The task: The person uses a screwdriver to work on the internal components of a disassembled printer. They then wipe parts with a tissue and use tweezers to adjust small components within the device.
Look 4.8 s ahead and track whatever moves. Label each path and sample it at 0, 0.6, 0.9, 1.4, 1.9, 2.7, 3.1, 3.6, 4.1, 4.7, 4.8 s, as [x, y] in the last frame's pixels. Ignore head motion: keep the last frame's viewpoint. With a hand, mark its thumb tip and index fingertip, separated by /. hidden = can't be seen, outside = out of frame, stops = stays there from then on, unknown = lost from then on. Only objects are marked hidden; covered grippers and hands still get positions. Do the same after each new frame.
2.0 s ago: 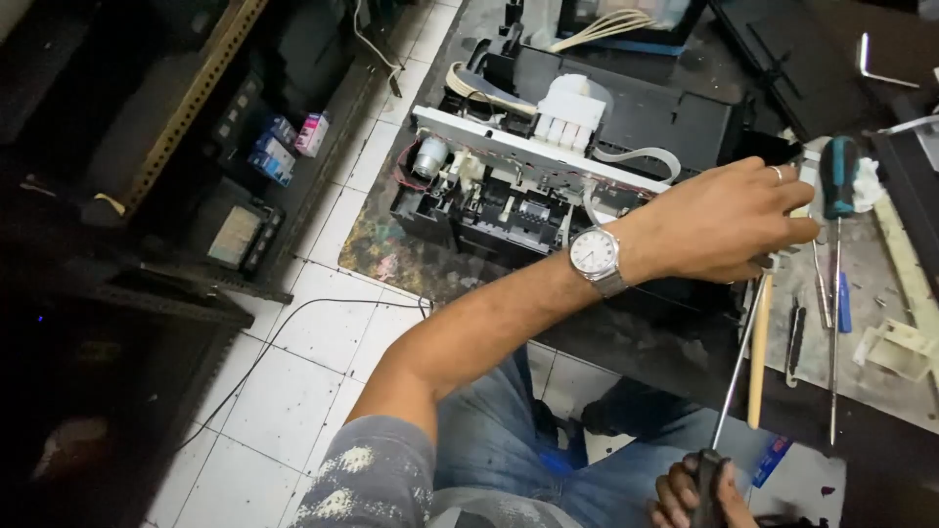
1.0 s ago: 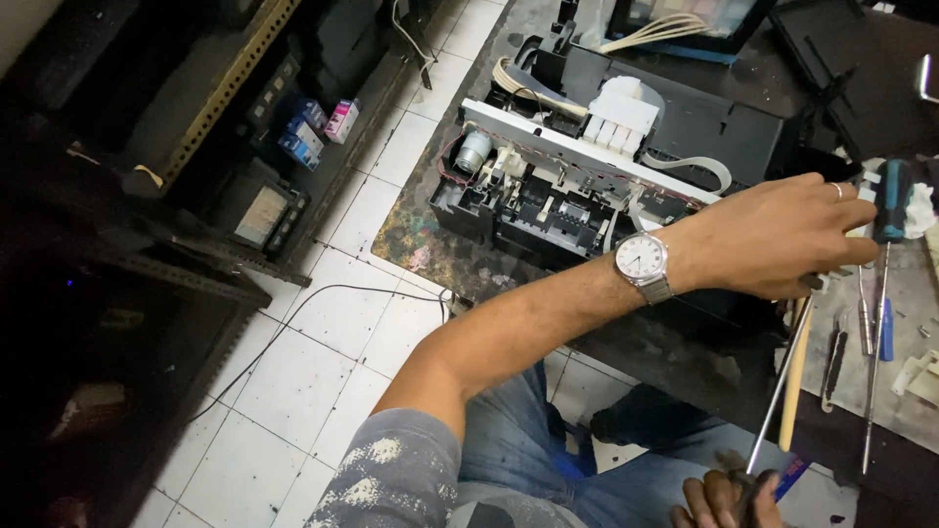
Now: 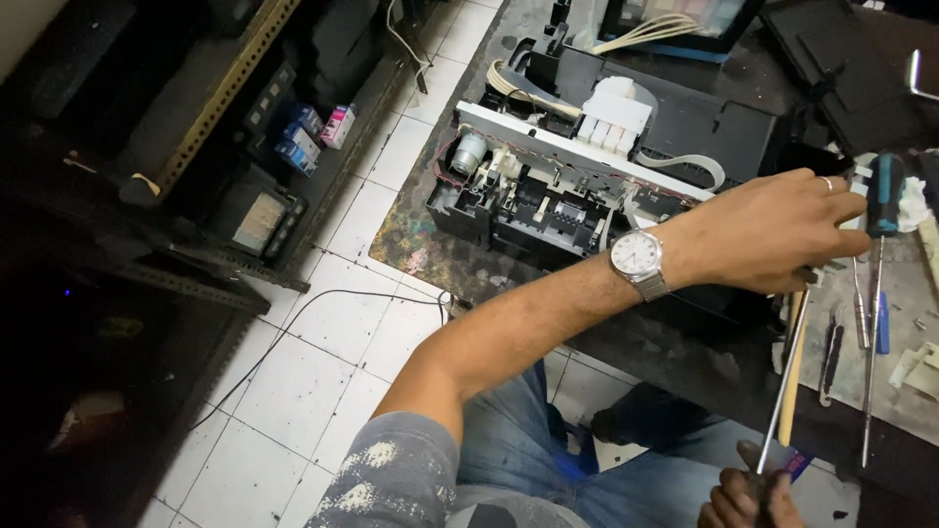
long black-handled screwdriver: [766, 440] [728, 436] [721, 430] [728, 444] [721, 444] [745, 441] [748, 439] [757, 443] [744, 443] [759, 446] [766, 448]
left hand: [808, 267]/[847, 247] [820, 292]/[860, 250] [813, 284]/[826, 249] [813, 289]/[823, 253] [790, 283]/[816, 243] [795, 290]/[818, 248] [799, 285]/[824, 248] [797, 285]/[840, 249] stops
right hand: [784, 478]/[741, 443] [732, 465]/[711, 454] [734, 446]/[708, 436] [739, 462]/[728, 466] [732, 470]/[701, 445] [760, 462]/[721, 441] [719, 476]/[726, 438] [777, 474]/[738, 435] [717, 486]/[724, 446] [771, 480]/[733, 453] [785, 472]/[744, 459]

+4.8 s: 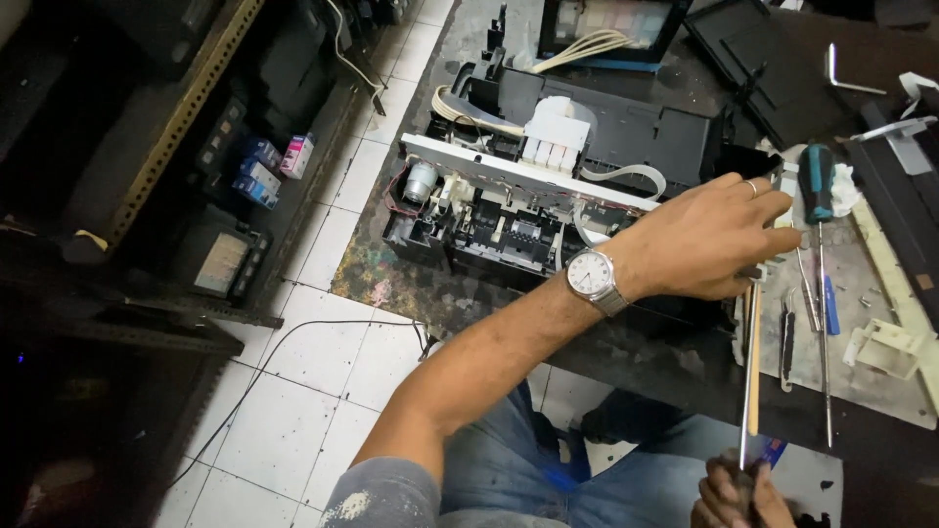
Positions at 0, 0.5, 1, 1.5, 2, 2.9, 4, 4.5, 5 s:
long black-handled screwdriver: [744, 440] [730, 438] [727, 436] [722, 437] [737, 445] [731, 437] [724, 437] [825, 503] [843, 369]
left hand: [755, 285]/[783, 246] [751, 281]/[783, 246] [751, 298]/[791, 243] [746, 300]/[785, 248] [746, 297]/[779, 249] [751, 255]/[773, 248] [737, 291]/[755, 251] [681, 274]/[733, 249] [560, 438]/[577, 417]
right hand: [765, 461]/[725, 454] [717, 466]/[711, 439] [743, 456]/[712, 419] [720, 455]/[723, 409] [752, 466]/[722, 432] [741, 412]/[706, 420] [743, 390]/[715, 422] [843, 489]/[800, 484] [833, 358]/[837, 336]

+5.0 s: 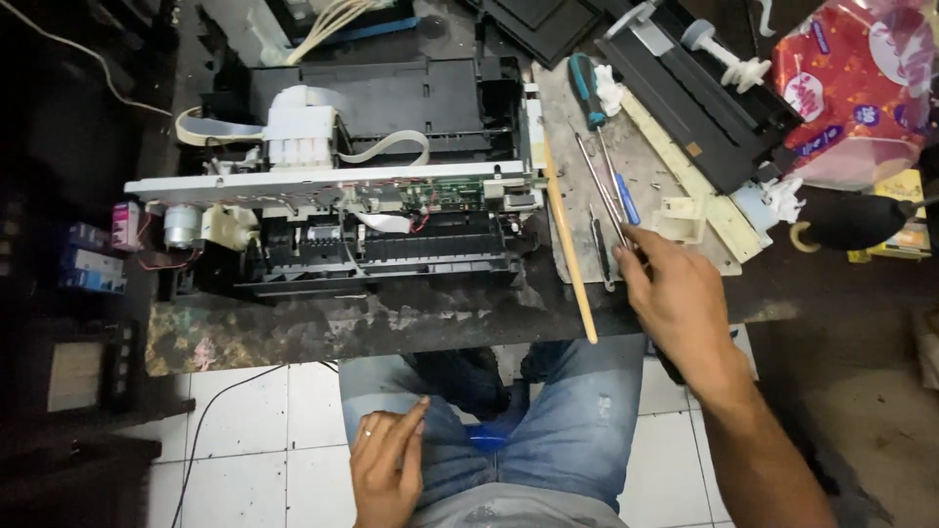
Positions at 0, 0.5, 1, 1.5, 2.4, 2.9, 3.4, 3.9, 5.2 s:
long black-handled screwdriver: [631, 258] [600, 226] [600, 235] stops
thin red and black wire: [420, 223] [420, 223] [420, 223] [428, 220] [435, 209] stops
left hand: [416, 424]/[426, 398] [427, 409]/[425, 397] [394, 236]/[373, 229] [409, 238]/[405, 245] [419, 222]/[417, 230] stops
right hand: [619, 252]/[623, 229] [599, 227]/[605, 207] [491, 244]/[500, 224] [439, 239]/[435, 223] [442, 221]/[440, 207] [450, 215]/[449, 209] stops

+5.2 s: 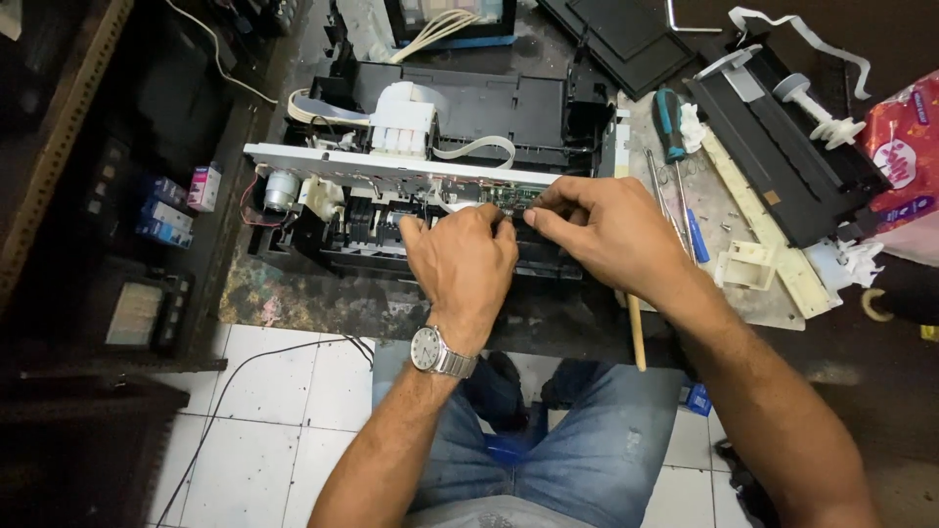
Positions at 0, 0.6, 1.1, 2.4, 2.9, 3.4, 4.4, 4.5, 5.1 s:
crumpled white tissue: [861, 261] [861, 261] [861, 261] [861, 261] [861, 261] [851, 232] [836, 191] [708, 199] [526, 218]
short white ribbon cable with blue tip: [459, 207] hidden hidden [465, 222] [466, 221] [458, 214] [441, 212] [443, 209] [434, 212]
left hand: [505, 220]/[498, 228] [508, 219]/[499, 226] [504, 220]/[496, 224] [456, 232]/[465, 209] [479, 231]/[470, 219] [463, 218]/[464, 211] [455, 222]/[453, 214] stops
right hand: [537, 221]/[538, 215] [536, 218]/[538, 215] [532, 184]/[534, 171] [509, 220]/[524, 168] [897, 241]/[917, 228] [867, 261]/[875, 265] [841, 225]/[839, 219] [730, 220]/[755, 165] [512, 224]/[516, 194]

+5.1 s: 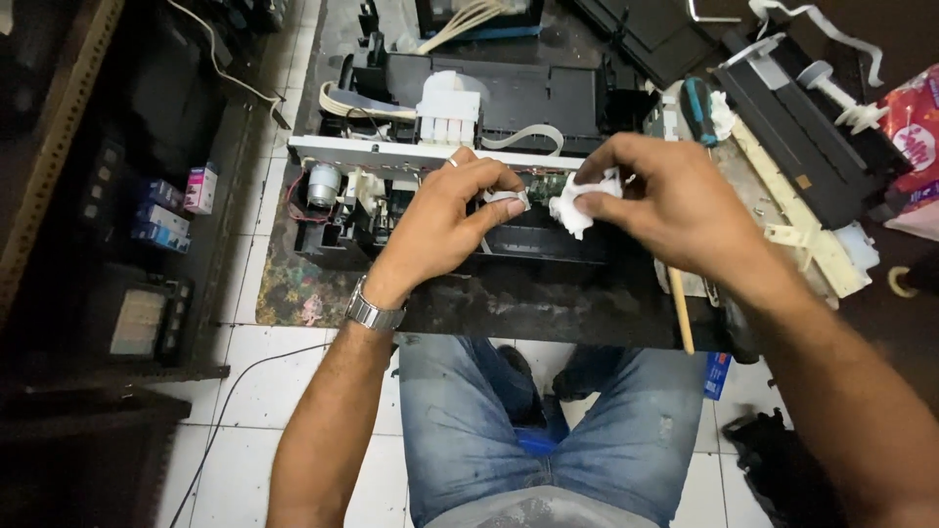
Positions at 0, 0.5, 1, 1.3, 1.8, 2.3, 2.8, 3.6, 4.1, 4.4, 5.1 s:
crumpled white tissue: [584, 202] [531, 198] [517, 204] [521, 205] [521, 208] [527, 217] [570, 213] [756, 217] [781, 213] stops
short white ribbon cable with blue tip: [505, 197] [500, 195] [499, 198] [500, 201] [503, 197] [505, 198] [509, 201] [530, 185] [536, 188] stops
left hand: [522, 203]/[517, 197] [520, 204]/[523, 195] [517, 205]/[521, 198] [517, 207]/[521, 204] [522, 205]/[521, 203] [520, 205]/[521, 202] [522, 207]/[522, 200] [530, 189]/[529, 192] [536, 188]/[531, 188] stops
right hand: [581, 207]/[582, 177] [538, 198]/[543, 181] [534, 208]/[524, 184] [522, 200]/[525, 188] [529, 215]/[533, 193] [537, 204]/[537, 197] [577, 208]/[580, 200] [732, 210]/[761, 182] [714, 217]/[733, 190] [708, 223]/[726, 195] [705, 230]/[721, 204]

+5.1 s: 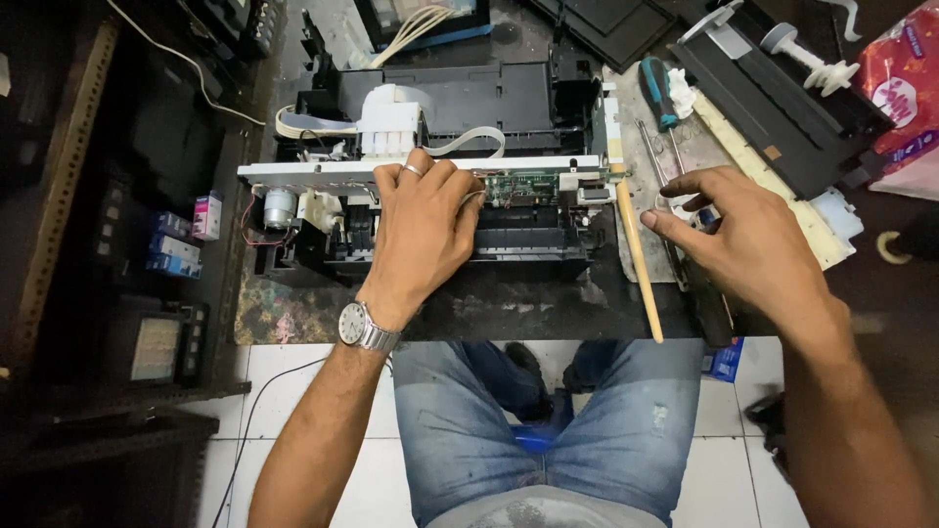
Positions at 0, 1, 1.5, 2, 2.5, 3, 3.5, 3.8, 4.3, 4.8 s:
crumpled white tissue: [690, 210] [690, 210] [690, 210] [690, 210] [690, 210] [690, 210] [690, 210] [690, 210] [681, 227] [614, 194]
left hand: [476, 197]/[473, 196] [478, 196]/[472, 195] [482, 192]/[470, 193] [480, 197]/[476, 193] [480, 194]/[479, 192] [465, 195]/[456, 176] [395, 242]/[406, 244] [447, 223]/[438, 216] [454, 215]/[453, 212] [455, 219]/[457, 215]
right hand: [650, 220]/[670, 190] [640, 229]/[658, 205] [601, 181]/[608, 150] [534, 177]/[529, 163] [527, 175]/[529, 175] [530, 177]/[531, 175] [619, 142]/[612, 113] [727, 183]/[728, 153] [685, 207]/[697, 187] [661, 142]/[673, 129]

